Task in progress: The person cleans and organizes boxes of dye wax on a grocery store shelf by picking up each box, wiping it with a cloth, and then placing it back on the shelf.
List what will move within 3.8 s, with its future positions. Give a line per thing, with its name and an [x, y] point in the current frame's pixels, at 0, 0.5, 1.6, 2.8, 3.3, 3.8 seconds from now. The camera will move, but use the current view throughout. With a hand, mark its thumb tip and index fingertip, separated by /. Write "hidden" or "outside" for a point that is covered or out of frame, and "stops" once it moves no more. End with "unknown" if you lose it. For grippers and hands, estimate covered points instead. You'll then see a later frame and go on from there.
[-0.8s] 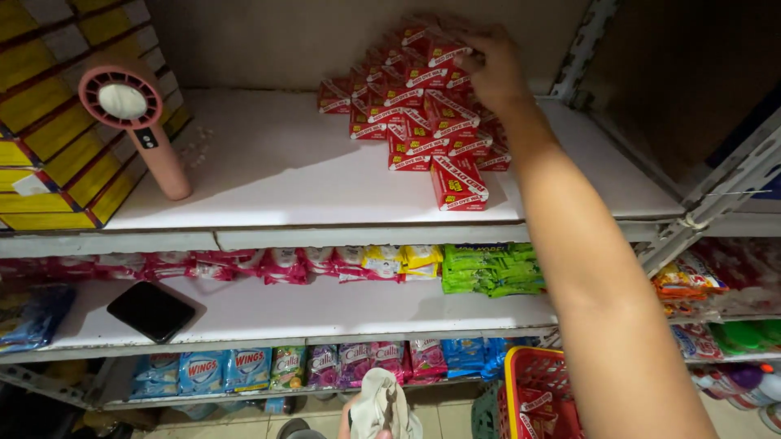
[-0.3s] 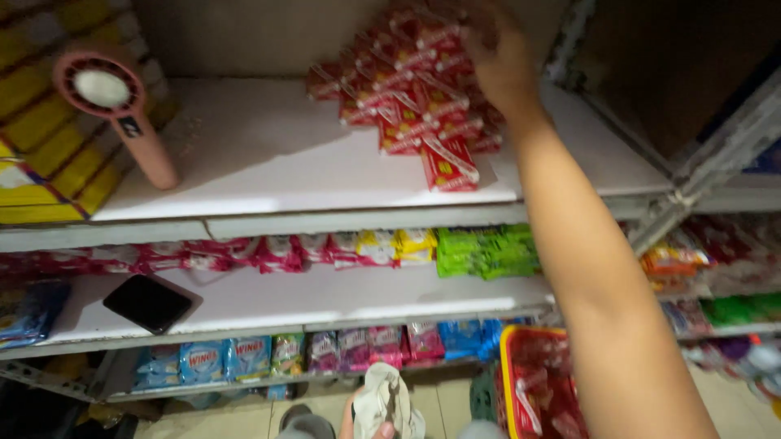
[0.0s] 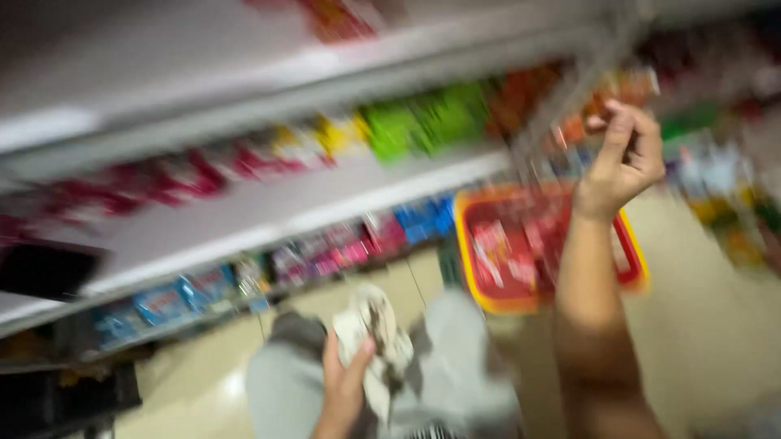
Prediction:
white cloth with dark green patch: [372, 341] [440, 347] [437, 348] [385, 361] [369, 355] [378, 362]
red triangular dye wax box: hidden [541, 262] [565, 254] [405, 315] [382, 316] [392, 313]
left hand: [369, 340]/[360, 314] [438, 345]/[431, 322] [433, 334]/[430, 321] [103, 274]/[63, 267] [371, 362]/[346, 325] [188, 285]/[161, 271]
right hand: [620, 114]/[608, 109] [556, 257]/[551, 257] [561, 257]/[569, 244] [409, 336]/[387, 331] [381, 336]/[368, 328] [395, 338]/[373, 340]

